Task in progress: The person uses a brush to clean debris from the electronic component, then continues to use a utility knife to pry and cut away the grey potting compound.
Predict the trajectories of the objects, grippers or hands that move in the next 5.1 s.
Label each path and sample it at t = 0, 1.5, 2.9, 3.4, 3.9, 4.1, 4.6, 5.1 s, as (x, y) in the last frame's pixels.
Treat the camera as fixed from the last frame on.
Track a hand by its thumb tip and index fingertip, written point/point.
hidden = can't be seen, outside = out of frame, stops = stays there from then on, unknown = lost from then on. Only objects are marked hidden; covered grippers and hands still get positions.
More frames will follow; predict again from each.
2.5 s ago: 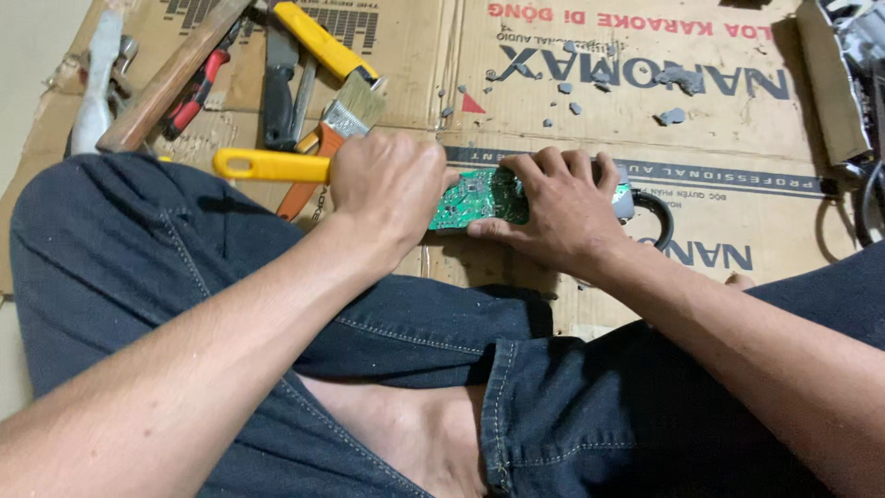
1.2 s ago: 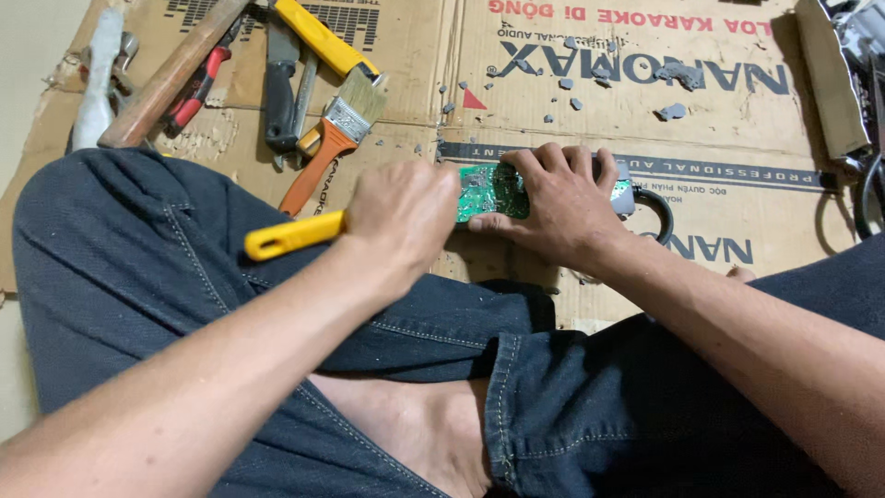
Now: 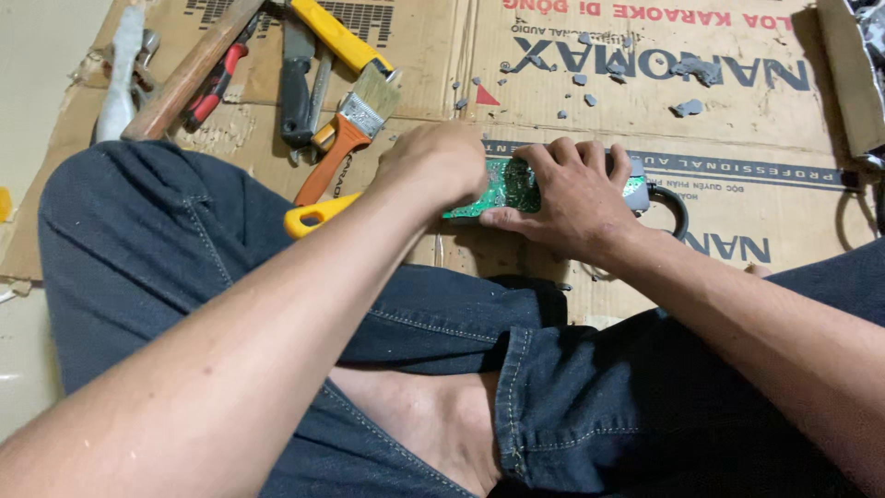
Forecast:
yellow-handled knife: (336, 210) (339, 117) hidden hidden (373, 217) hidden hidden hidden
left hand: (473, 178)/(467, 184) (468, 171)/(454, 170) (460, 190)/(455, 196) (480, 200)/(470, 189) (465, 180)/(463, 200) (456, 186)/(446, 200) (463, 194)/(461, 200) (458, 177)/(461, 188)
right hand: (481, 216)/(517, 157) (503, 233)/(529, 165) (478, 213)/(530, 166) (487, 218)/(528, 168) (478, 214)/(530, 168) stops

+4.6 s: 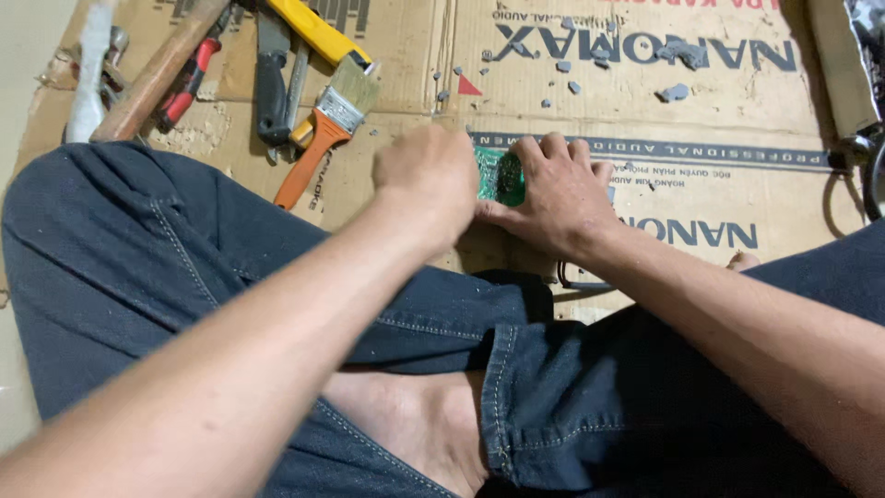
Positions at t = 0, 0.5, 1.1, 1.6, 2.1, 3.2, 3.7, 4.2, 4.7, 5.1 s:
yellow-handled knife: hidden hidden (259, 199) (296, 163) (296, 162) (271, 164) (285, 156) (308, 129) (277, 160) (284, 171)
green circuit board with grey potting: (507, 178) (503, 179) (491, 191) stops
left hand: (446, 187)/(444, 194) (440, 170)/(444, 182) (430, 167)/(440, 172) (428, 168)/(416, 180) (413, 176)/(405, 185) (404, 171)/(394, 188) (409, 167)/(397, 184) (414, 175)/(398, 189) (420, 174)/(397, 190) (418, 174)/(407, 191)
right hand: (466, 208)/(513, 157) (458, 209)/(513, 161) (494, 231)/(487, 154) (465, 223)/(500, 140) stops

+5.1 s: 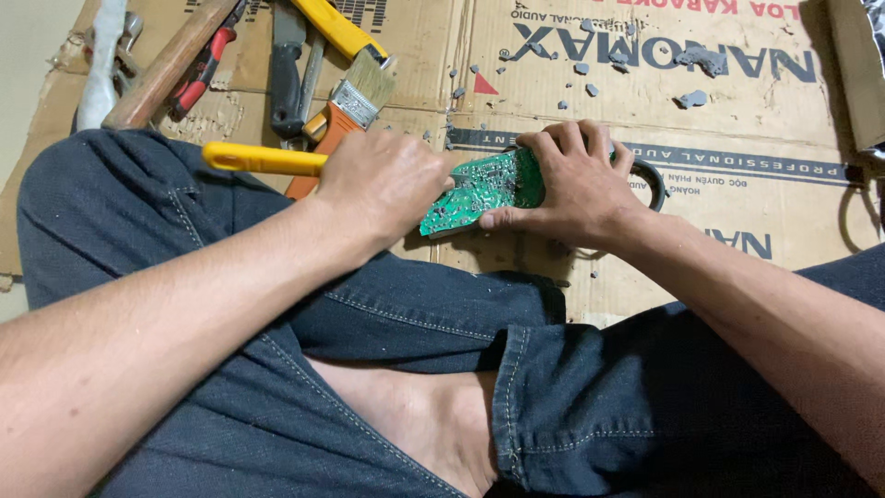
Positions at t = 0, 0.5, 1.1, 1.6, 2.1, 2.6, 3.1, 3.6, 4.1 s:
yellow-handled knife: (297, 163) (293, 150) (316, 112) (305, 116) (310, 131) (303, 171) (314, 163) (335, 141) (339, 180)
left hand: (432, 171)/(421, 188) (445, 175)/(430, 181) (442, 173)/(427, 176) (450, 181)/(434, 186) (427, 163)/(420, 175) (435, 163)/(425, 170) (441, 171)/(435, 184) (455, 145)/(452, 166) (468, 190)/(448, 178)

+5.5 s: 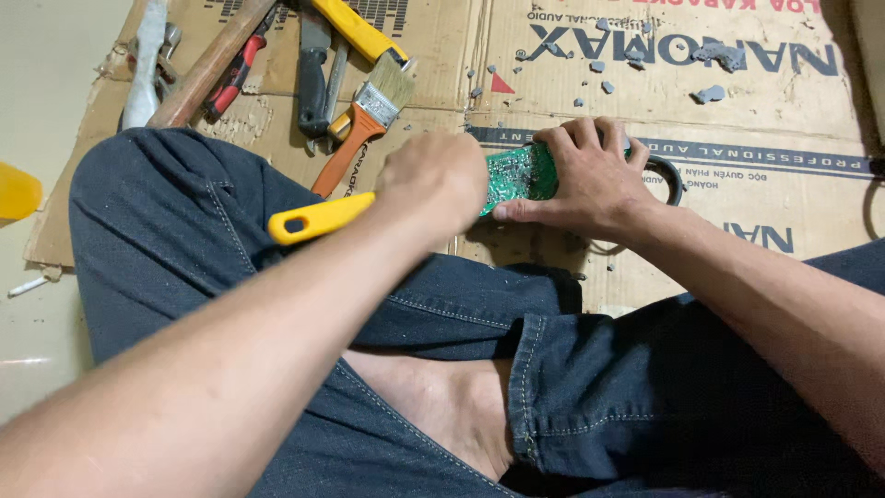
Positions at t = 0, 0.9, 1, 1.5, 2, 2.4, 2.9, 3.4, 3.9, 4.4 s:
yellow-handled knife: (346, 210) (474, 127) (292, 190) (328, 194) (329, 156) (329, 141) (340, 121) (338, 97) (353, 114) (331, 97)
green circuit board with grey potting: (526, 176) (510, 176) (511, 189) (529, 175) (529, 178) (528, 182) (525, 184) stops
left hand: (464, 176)/(459, 190) (463, 169)/(452, 176) (458, 152)/(462, 167) (443, 173)/(447, 179) (446, 158)/(449, 172) (449, 159)/(454, 166) (445, 171)/(451, 176) (438, 162)/(450, 171) (457, 164)/(446, 178) (462, 176)/(451, 176)
right hand: (491, 210)/(537, 141) (455, 173)/(496, 152) (495, 152)/(499, 153) (505, 204)/(548, 144) (505, 208)/(545, 144) (510, 230)/(538, 144) (517, 226)/(536, 149) (513, 228)/(534, 148) stops

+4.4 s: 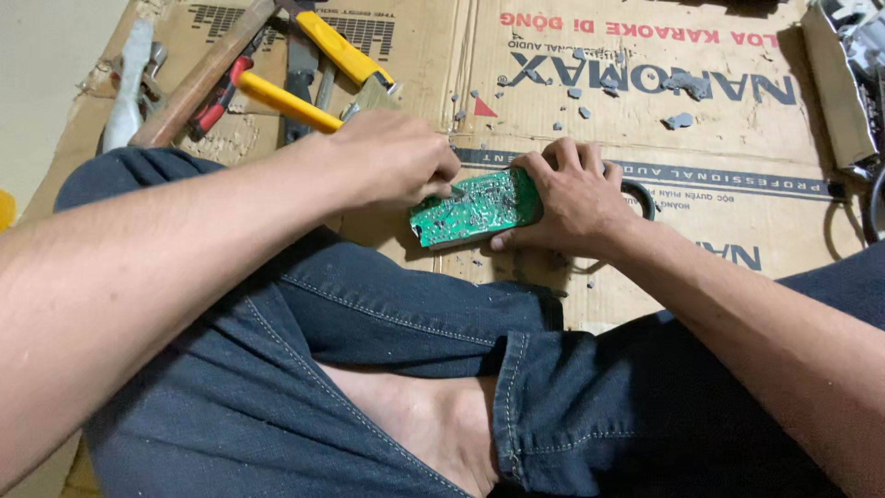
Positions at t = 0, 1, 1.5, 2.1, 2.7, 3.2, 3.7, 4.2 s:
yellow-handled knife: (315, 118) (338, 140) (329, 153) (316, 180) (332, 178) stops
green circuit board with grey potting: (501, 205) (504, 203) (504, 200) (501, 196) (528, 178) (524, 185) (533, 199) (518, 194)
orange-handled paintbrush: (362, 107) (362, 107) (362, 107) (362, 107) (363, 135) (364, 146) (486, 144) (320, 42)
torn cardboard strip: hidden hidden (340, 194) hidden hidden hidden hidden (349, 152)
left hand: (445, 194)/(434, 193) (434, 186)/(430, 183) (439, 186)/(446, 188) (425, 200)/(430, 201) (378, 164)/(336, 137) (349, 164)/(341, 156) (475, 170)/(471, 166) (321, 64)/(317, 67)
right hand: (492, 248)/(515, 169) (493, 250)/(515, 160) (495, 246)/(518, 167) (488, 239)/(523, 167) (549, 244)/(582, 168) (550, 251)/(578, 181) (545, 260)/(570, 179) (548, 259)/(563, 183)

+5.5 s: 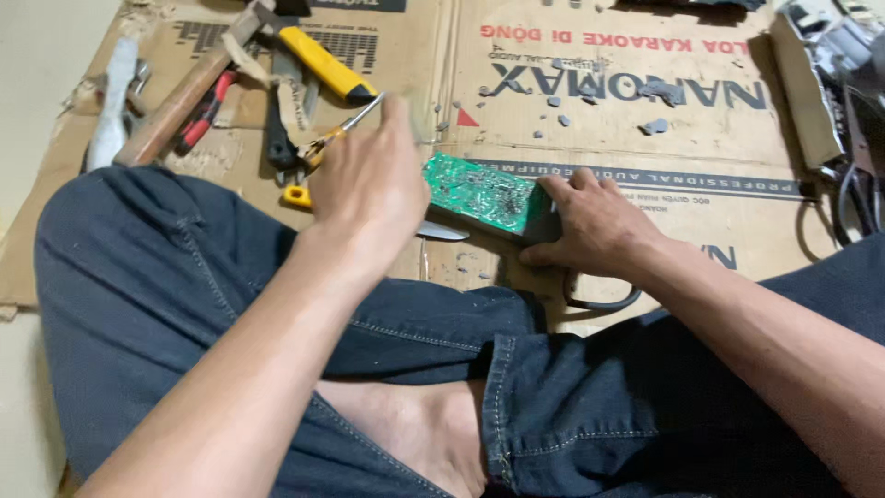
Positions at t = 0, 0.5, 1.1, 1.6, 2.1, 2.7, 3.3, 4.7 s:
yellow-handled knife: (304, 198) (304, 198) (304, 198) (304, 198) (304, 198) (298, 235) (326, 210) (366, 272)
green circuit board with grey potting: (502, 199) (506, 203) (502, 201) (517, 193) (490, 197) (488, 198) (493, 217) (494, 206)
orange-handled paintbrush: (409, 125) (462, 159) (413, 177) (490, 209) (333, 124) (356, 133) stops
left hand: (405, 182)/(396, 136) (467, 181)/(460, 154) (397, 137)/(405, 164) (508, 184)/(504, 200) (394, 170)/(297, 85) (401, 243)/(412, 234) (468, 188)/(441, 211) (465, 222)/(467, 230)
right hand: (522, 263)/(542, 180) (517, 262)/(535, 181) (522, 258)/(543, 181) (522, 257)/(539, 181) (511, 258)/(539, 186) (512, 253)/(536, 179) (498, 268)/(520, 192) (499, 267)/(516, 191)

